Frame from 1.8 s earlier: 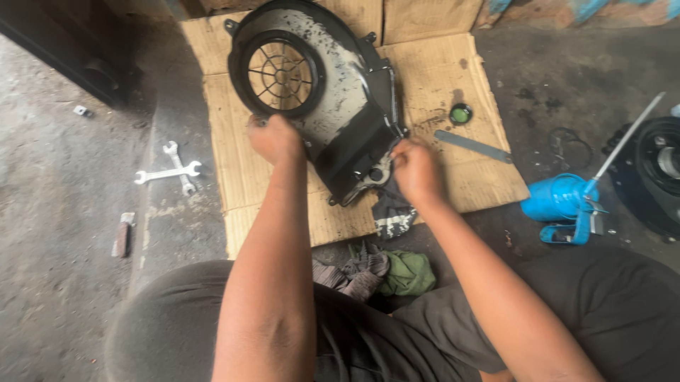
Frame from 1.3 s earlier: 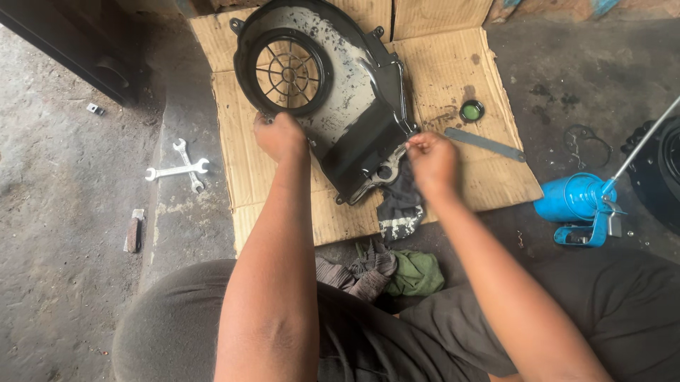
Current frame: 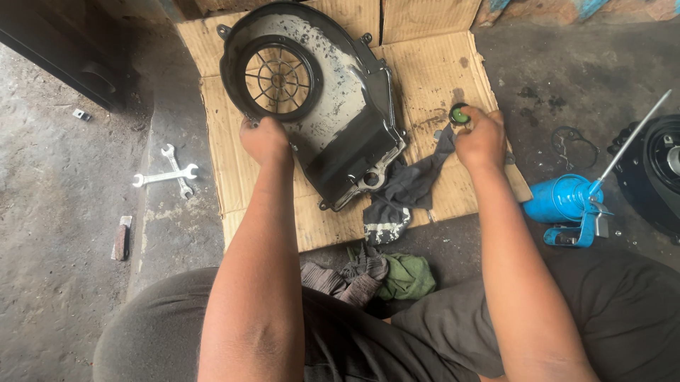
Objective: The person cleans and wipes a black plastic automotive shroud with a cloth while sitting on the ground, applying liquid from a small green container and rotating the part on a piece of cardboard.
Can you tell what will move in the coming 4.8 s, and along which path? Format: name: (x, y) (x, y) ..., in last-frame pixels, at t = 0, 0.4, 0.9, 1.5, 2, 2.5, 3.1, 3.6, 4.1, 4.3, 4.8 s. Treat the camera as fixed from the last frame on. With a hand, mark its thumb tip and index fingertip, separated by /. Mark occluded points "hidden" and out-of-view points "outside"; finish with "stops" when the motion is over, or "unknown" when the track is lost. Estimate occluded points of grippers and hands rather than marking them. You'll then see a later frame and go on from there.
left hand: (267, 122)/(261, 109) (272, 122)/(258, 113) (274, 126)/(254, 122) (276, 125)/(252, 121) (275, 123)/(250, 122) (275, 123)/(252, 122) (273, 121)/(250, 120) (272, 122)/(250, 119) (273, 121)/(259, 115) (274, 121)/(253, 120) (273, 122)/(253, 120)
right hand: (467, 131)/(464, 109) (415, 172)/(391, 160) (407, 177)/(396, 148) (405, 172)/(392, 156) (407, 162)/(398, 147) (414, 160)/(402, 149) (480, 127)/(473, 103) (478, 137)/(467, 110) (469, 143)/(461, 108) (493, 129)/(487, 95) (423, 168)/(395, 155)

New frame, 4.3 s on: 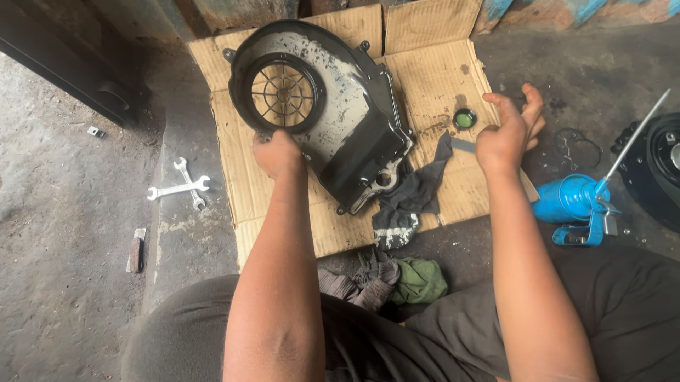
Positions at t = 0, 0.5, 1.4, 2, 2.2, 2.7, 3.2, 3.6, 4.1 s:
right hand: (493, 135)/(485, 102) (425, 174)/(397, 162) (423, 176)/(392, 168) (422, 169)/(399, 163) (418, 173)/(392, 172) (414, 170)/(392, 171) (423, 182)/(395, 172) (420, 167)/(395, 168) (430, 163)/(409, 157)

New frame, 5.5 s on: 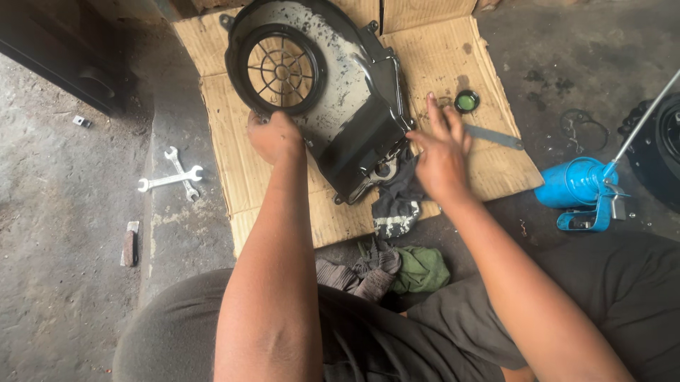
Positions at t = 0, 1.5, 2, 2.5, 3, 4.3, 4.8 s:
left hand: (277, 114)/(257, 109) (273, 111)/(251, 107) (274, 111)/(253, 107) (273, 112)/(254, 107) (270, 108)/(258, 111) (270, 109)/(253, 114) (277, 96)/(267, 91)
right hand: (425, 155)/(408, 141) (464, 138)/(445, 115) (432, 147)/(411, 138) (433, 144)/(411, 135) (440, 146)/(410, 128) (433, 148)/(408, 136) (428, 155)/(404, 144)

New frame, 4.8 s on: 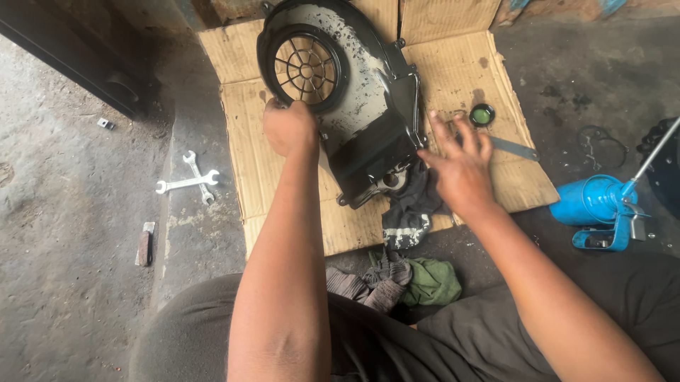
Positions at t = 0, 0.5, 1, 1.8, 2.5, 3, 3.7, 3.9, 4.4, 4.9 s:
left hand: (295, 107)/(285, 102) (293, 104)/(282, 95) (295, 99)/(281, 92) (293, 97)/(286, 91) (292, 99)/(281, 91) (288, 100)/(279, 95) (288, 98)/(278, 92) (288, 99)/(278, 93) (290, 98)/(280, 94) (288, 67)/(276, 60)
right hand: (444, 168)/(420, 157) (460, 170)/(424, 163) (459, 166)/(423, 162) (491, 133)/(465, 115) (508, 132)/(485, 111) (502, 135)/(482, 113) (487, 139)/(462, 120) (454, 160)/(423, 151) (452, 166)/(416, 153) (438, 160)/(402, 151)

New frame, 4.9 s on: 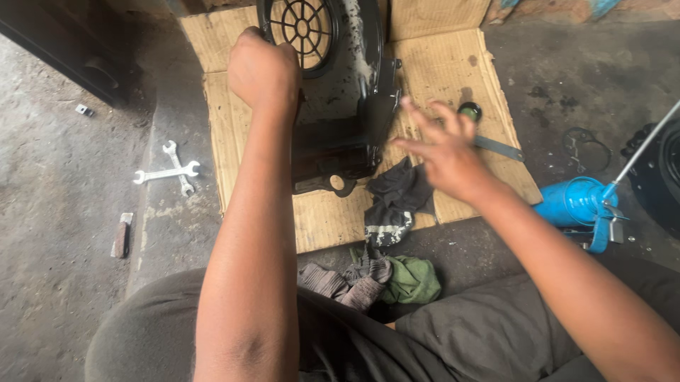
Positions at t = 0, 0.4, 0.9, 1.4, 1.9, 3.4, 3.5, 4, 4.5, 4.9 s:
black plastic fan shroud: (331, 76) (332, 76) (335, 76) (338, 74) (336, 76) (321, 89) stops
left hand: (275, 52)/(263, 45) (275, 52)/(264, 43) (283, 46)/(276, 40) (286, 48)/(276, 40) (287, 49)/(277, 43) (268, 98)/(252, 93) (269, 99)/(255, 93) (273, 98)/(254, 93) (275, 100)/(260, 94) (274, 102)/(260, 92)
right hand: (429, 156)/(392, 146) (421, 164)/(378, 158) (408, 151)/(379, 153) (421, 157)/(381, 164) (399, 173)/(384, 172) (419, 171)/(390, 161) (416, 171)/(386, 162) (421, 168)/(394, 159) (443, 143)/(419, 137) (496, 128)/(475, 112)

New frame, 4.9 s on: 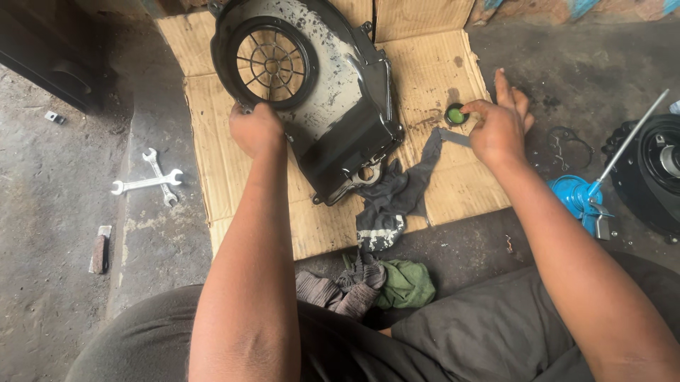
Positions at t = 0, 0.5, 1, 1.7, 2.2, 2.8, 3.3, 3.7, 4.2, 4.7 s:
right hand: (482, 129)/(462, 114) (472, 132)/(457, 106) (413, 173)/(385, 157) (417, 169)/(385, 156) (420, 160)/(385, 156) (426, 160)/(389, 148) (423, 164)/(387, 157) (416, 163)/(382, 158) (420, 163)/(390, 157) (420, 161)/(390, 158)

